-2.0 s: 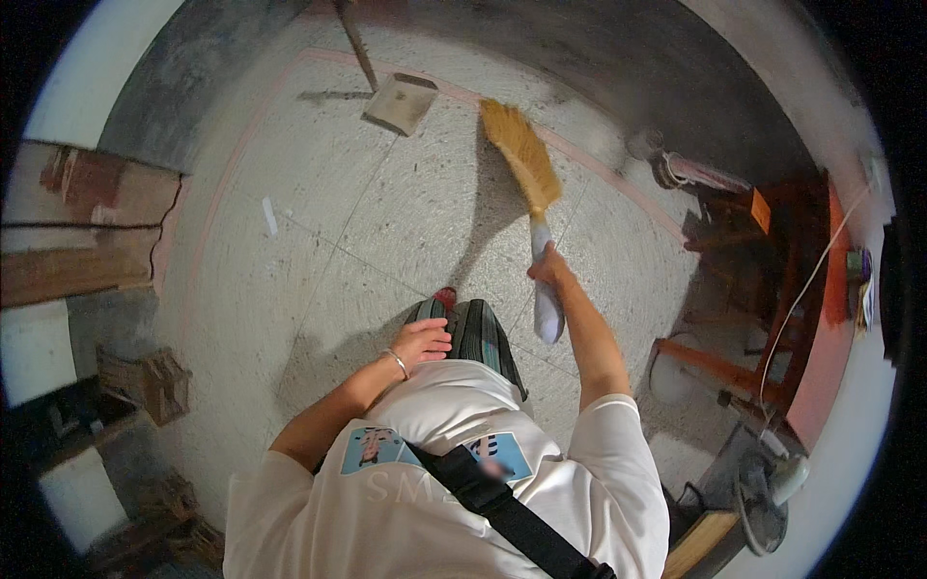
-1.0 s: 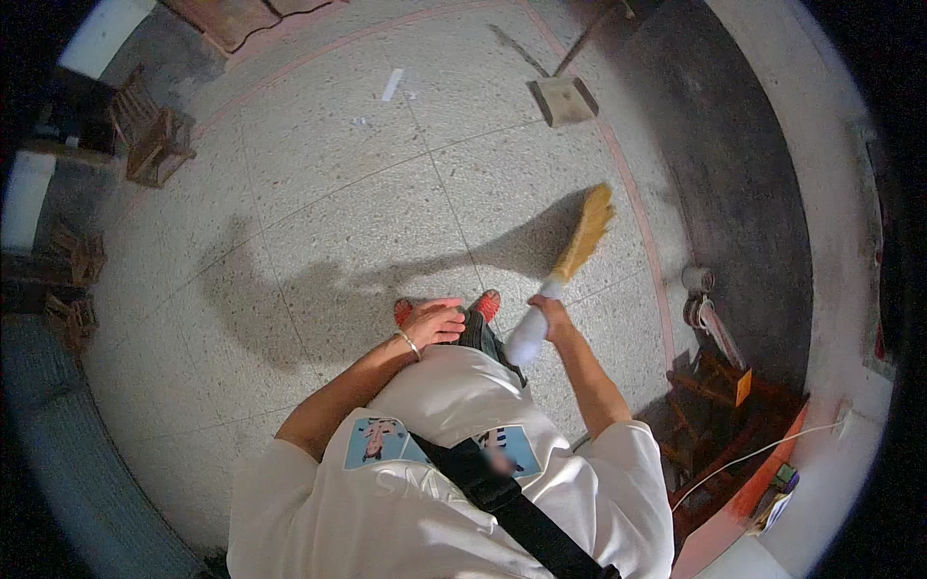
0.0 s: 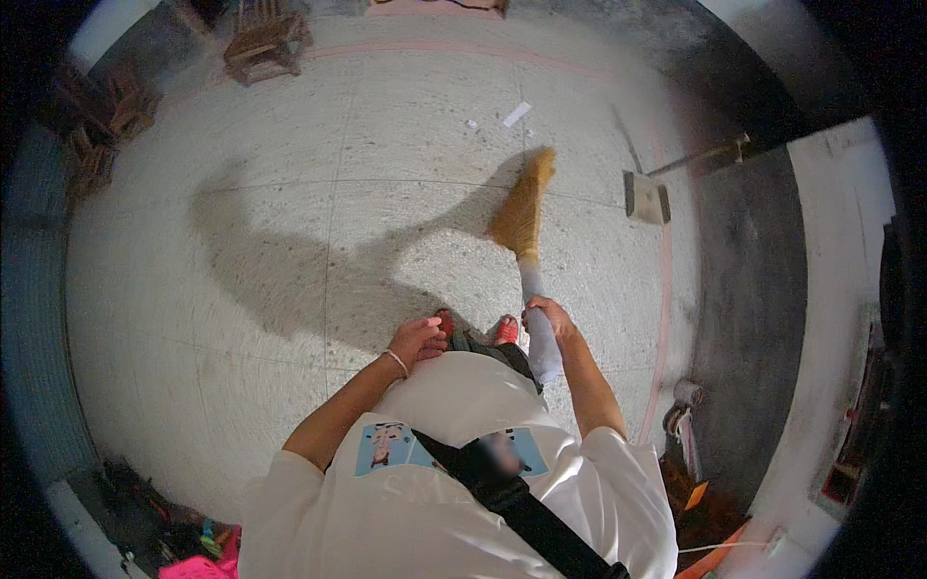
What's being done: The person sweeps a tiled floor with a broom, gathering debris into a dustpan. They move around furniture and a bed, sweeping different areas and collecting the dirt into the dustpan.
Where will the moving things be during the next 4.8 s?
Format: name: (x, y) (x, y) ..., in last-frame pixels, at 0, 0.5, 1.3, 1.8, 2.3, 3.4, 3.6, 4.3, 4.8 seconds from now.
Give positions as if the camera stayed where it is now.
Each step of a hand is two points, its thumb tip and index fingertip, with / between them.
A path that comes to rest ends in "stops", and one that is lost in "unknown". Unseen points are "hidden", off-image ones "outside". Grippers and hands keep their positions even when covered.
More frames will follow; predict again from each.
straw broom with grey handle: (527, 256) (409, 249) (490, 188) (411, 151) (368, 158) (325, 84) (356, 62) (290, 34) (354, 38)
left hand: (435, 327)/(439, 320) (418, 326)/(421, 319) (443, 267)/(442, 263) (417, 226)/(420, 225) (310, 212)/(318, 211) (284, 127)/(291, 129) (289, 99)/(296, 105) (264, 55)/(271, 60) (273, 42)/(281, 48)
right hand: (529, 302)/(524, 309) (460, 304)/(458, 301) (524, 233)/(521, 232) (447, 196)/(444, 194) (397, 200)/(399, 204) (348, 103)/(350, 107) (365, 82)/(370, 89) (294, 48)/(293, 57) (334, 61)/(343, 65)

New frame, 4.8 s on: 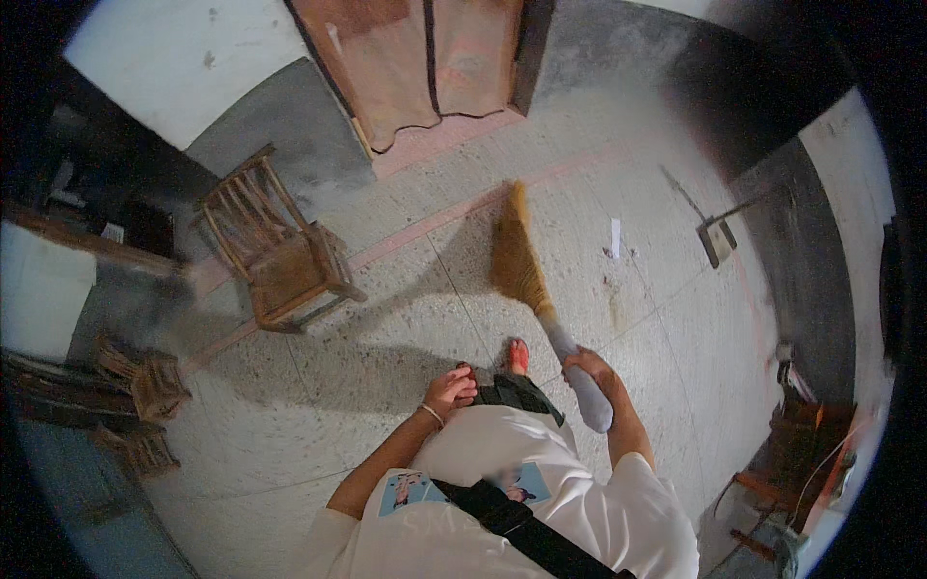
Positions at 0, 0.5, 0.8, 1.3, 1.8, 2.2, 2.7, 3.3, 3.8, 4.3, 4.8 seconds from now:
straw broom with grey handle: (543, 308) (503, 261) (537, 256) (587, 233) (534, 188) (561, 171) (568, 100) (586, 160) (574, 120) (574, 155) (570, 198)
left hand: (466, 380)/(468, 372) (474, 335)/(473, 330) (492, 299)/(492, 298) (508, 258)/(508, 260) (466, 183)/(470, 187) (471, 183)/(475, 189) (487, 151)/(488, 156) (519, 142)/(519, 150) (501, 133)/(502, 140) (486, 129)/(488, 138) (498, 146)/(501, 154)
right hand: (566, 365)/(564, 357) (527, 314)/(524, 301) (562, 306)/(557, 299) (583, 283)/(585, 280) (532, 231)/(532, 233) (548, 206)/(551, 211) (563, 120)/(559, 125) (574, 186)/(569, 191) (555, 140)/(553, 146) (558, 179)/(551, 183) (527, 211)/(533, 219)

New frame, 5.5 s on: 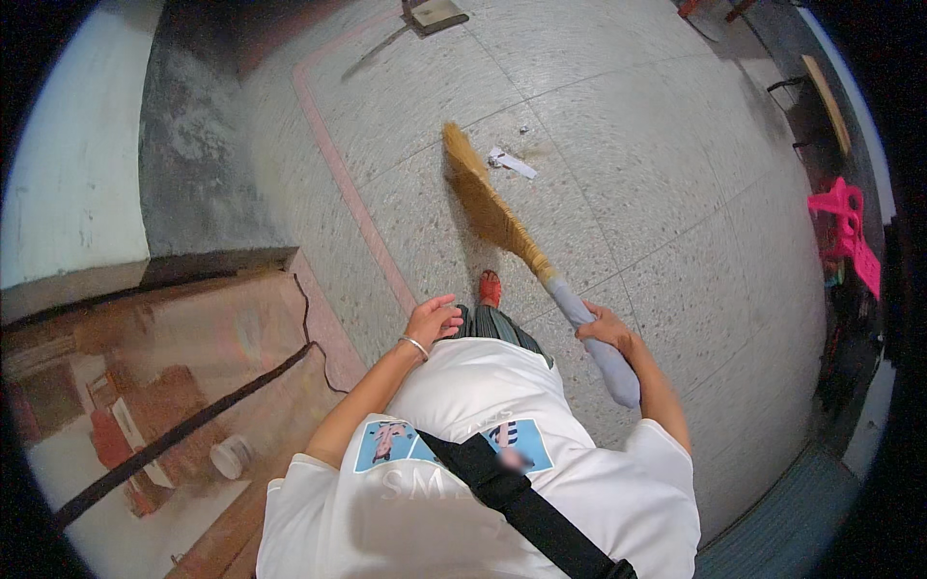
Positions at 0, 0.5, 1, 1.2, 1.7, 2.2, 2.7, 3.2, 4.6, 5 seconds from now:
straw broom with grey handle: (536, 261) (549, 205) (560, 161) (551, 175) (537, 182) (515, 170) (436, 107) (396, 118) (386, 96) (354, 72)
long-handled metal dustpan: (435, 14) (435, 14) (435, 14) (435, 14) (435, 14) (435, 14) (435, 14) (430, 4) (477, 75) (476, 73)
white paper strip: (514, 164) (514, 164) (514, 164) (514, 164) (514, 164) (514, 164) (514, 164) (514, 164) (514, 164) (498, 104)
small crumpled paper scrap: (495, 156) (495, 156) (495, 156) (495, 156) (495, 156) (495, 156) (495, 156) (495, 156) (495, 156) (485, 69)
left hand: (453, 308)/(453, 298) (452, 260)/(453, 254) (373, 145)/(380, 145) (348, 124)/(355, 125) (376, 29)/(381, 32) outside outside outside outside outside
right hand: (578, 334)/(575, 307) (581, 289)/(583, 257) (537, 229)/(570, 209) (523, 232)/(550, 224) (494, 221)/(521, 226) (458, 190)/(494, 200) (361, 125)/(396, 139) (339, 119)/(359, 133) (330, 93)/(362, 109) (279, 84)/(317, 86)

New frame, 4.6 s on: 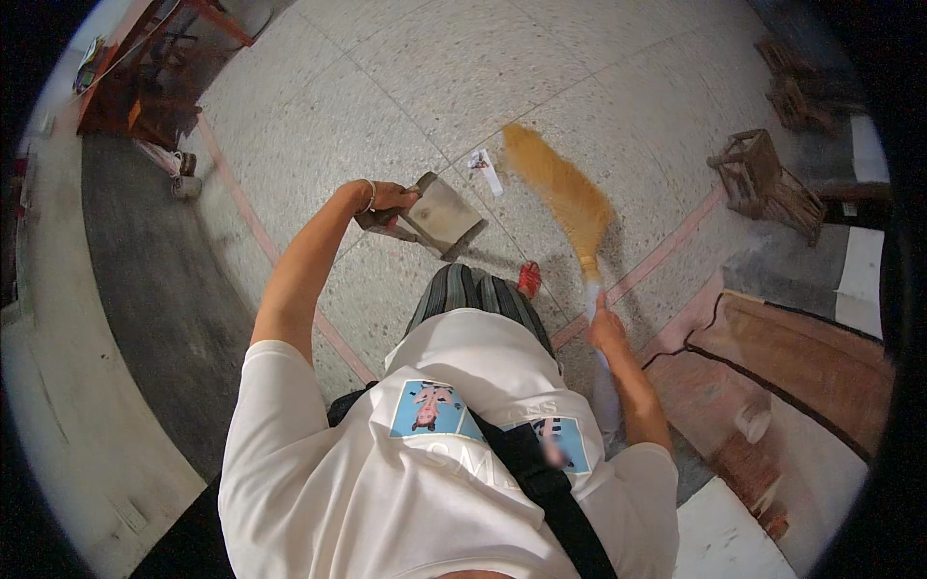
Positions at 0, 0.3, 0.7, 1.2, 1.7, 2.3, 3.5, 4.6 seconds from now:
straw broom with grey handle: (589, 272) (575, 310) (594, 300) (588, 309) (555, 316) (579, 296) (360, 176) (213, 127)
long-handled metal dustpan: (440, 217) (432, 220) (439, 217) (431, 223) (413, 236) (408, 227) (374, 343) (291, 308)
white paper strip: (490, 174) (478, 182) (443, 206) (430, 216) (417, 230) (400, 225) (327, 362) (180, 273)
small crumpled paper scrap: (474, 162) (459, 172) (421, 199) (405, 210) (390, 229) (377, 236) (342, 375) (185, 281)
left hand: (420, 195)/(402, 215) (417, 188)/(400, 204) (412, 200)/(398, 213) (389, 213)/(373, 225) (373, 229)/(358, 241) (327, 327)/(325, 305) (330, 414)/(334, 416) (180, 314)/(183, 320)
right hand: (591, 333)/(608, 292) (604, 389)/(608, 341) (598, 372)/(612, 328) (607, 399)/(623, 344) (580, 394)/(589, 344) (605, 368)/(611, 331) (384, 206)/(383, 193) (223, 134)/(231, 122)

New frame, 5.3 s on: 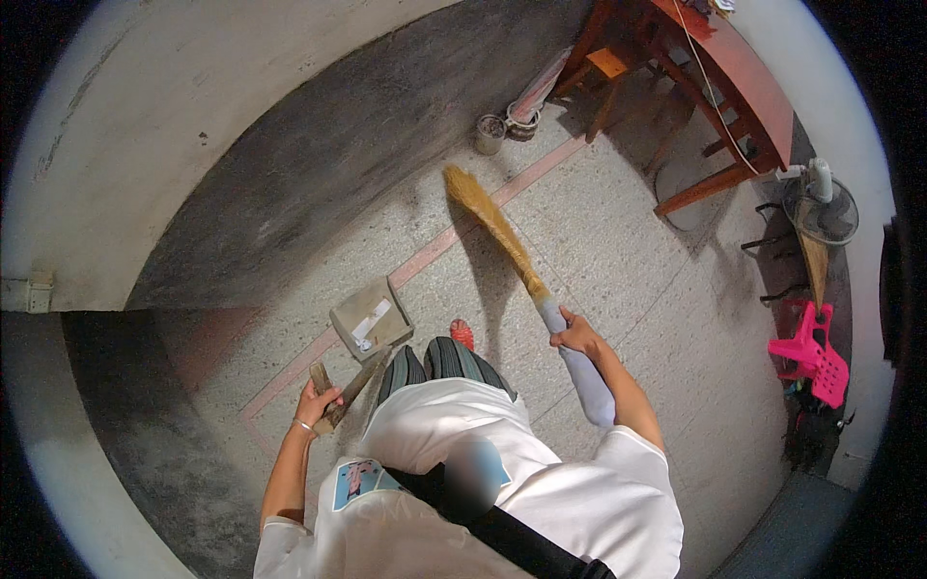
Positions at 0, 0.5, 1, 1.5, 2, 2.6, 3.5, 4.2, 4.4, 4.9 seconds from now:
straw broom with grey handle: (535, 285) (529, 261) (549, 269) (528, 291) (548, 302) (521, 324) (551, 331) (521, 396) (509, 400) (505, 406)
long-handled metal dustpan: (371, 318) (409, 321) (388, 319) (388, 312) (383, 309) (380, 326) (367, 332) (345, 358) (338, 371) (335, 373)
white paper strip: (372, 318) (410, 320) (390, 318) (386, 309) (382, 308) (378, 325) (366, 331) (340, 366) (334, 379) (330, 381)
small crumpled paper scrap: (365, 345) (402, 345) (376, 339) (365, 324) (358, 318) (354, 336) (341, 339) (323, 364) (318, 375) hidden
left hand: (340, 390)/(331, 385) (374, 399)/(368, 395) (375, 397)/(367, 389) (364, 385)/(361, 371) (348, 374)/(348, 360) (348, 379)/(345, 375) (327, 341)/(324, 353) (316, 361)/(311, 370) (313, 369)/(310, 380) (307, 383)/(307, 392)
right hand: (552, 341)/(563, 308) (537, 306)/(543, 276) (564, 322)/(574, 287) (562, 347)/(558, 304) (556, 358)/(572, 328) (550, 387)/(555, 340) (561, 393)/(568, 350) (532, 463)/(547, 418) (513, 465)/(528, 422) (532, 475)/(535, 427)

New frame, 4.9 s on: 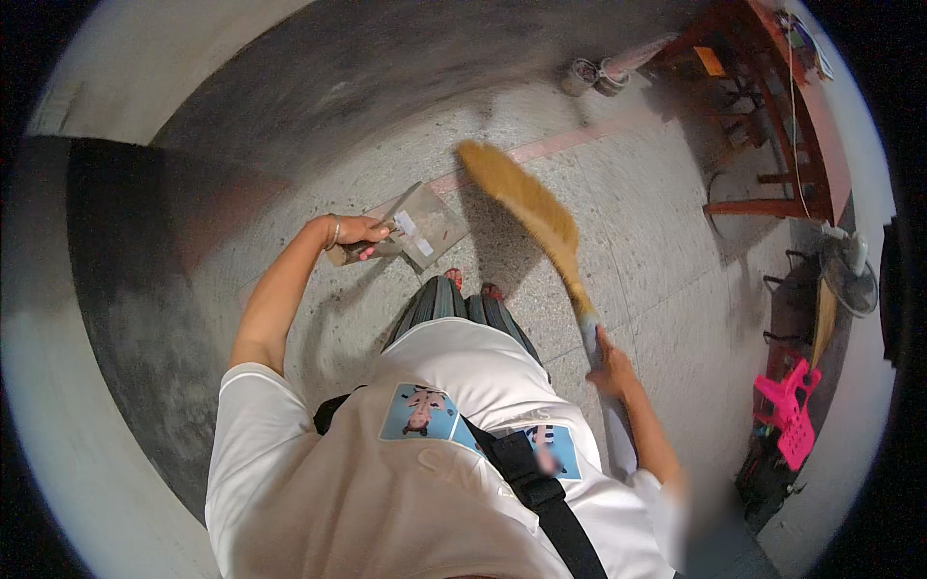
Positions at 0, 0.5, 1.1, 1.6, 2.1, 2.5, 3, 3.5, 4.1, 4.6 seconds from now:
straw broom with grey handle: (579, 300) (565, 313) (556, 258) (528, 326) (490, 294) (413, 355) (336, 343) (309, 295) (281, 413) (289, 410)
long-handled metal dustpan: (423, 227) (418, 238) (409, 317) (395, 346) (392, 414) (399, 460) (405, 469) (389, 478) (385, 504) (387, 519)
white paper strip: (414, 234) (419, 243) (406, 326) (400, 353) (400, 416) (409, 461) (413, 466) (392, 471) (386, 498) (388, 514)
small crumpled paper scrap: hidden hidden (389, 326) (385, 358) (394, 425) hidden hidden hidden hidden hidden
left hand: (390, 231)/(381, 245) (393, 236)/(379, 252) (382, 338)/(375, 346) (379, 377)/(380, 385) (423, 453)/(415, 446) (443, 486)/(433, 479) (443, 499)/(439, 499) (438, 514)/(442, 512) (427, 518)/(431, 517) (430, 529)/(435, 529)
right hand: (592, 376)/(603, 326) (603, 386)/(602, 335) (570, 311)/(575, 270) (593, 373)/(576, 328) (500, 314)/(502, 307) (430, 374)/(430, 363) (366, 349)/(361, 338) (326, 317)/(328, 314) (286, 404)/(292, 398) (302, 415)/(304, 409)

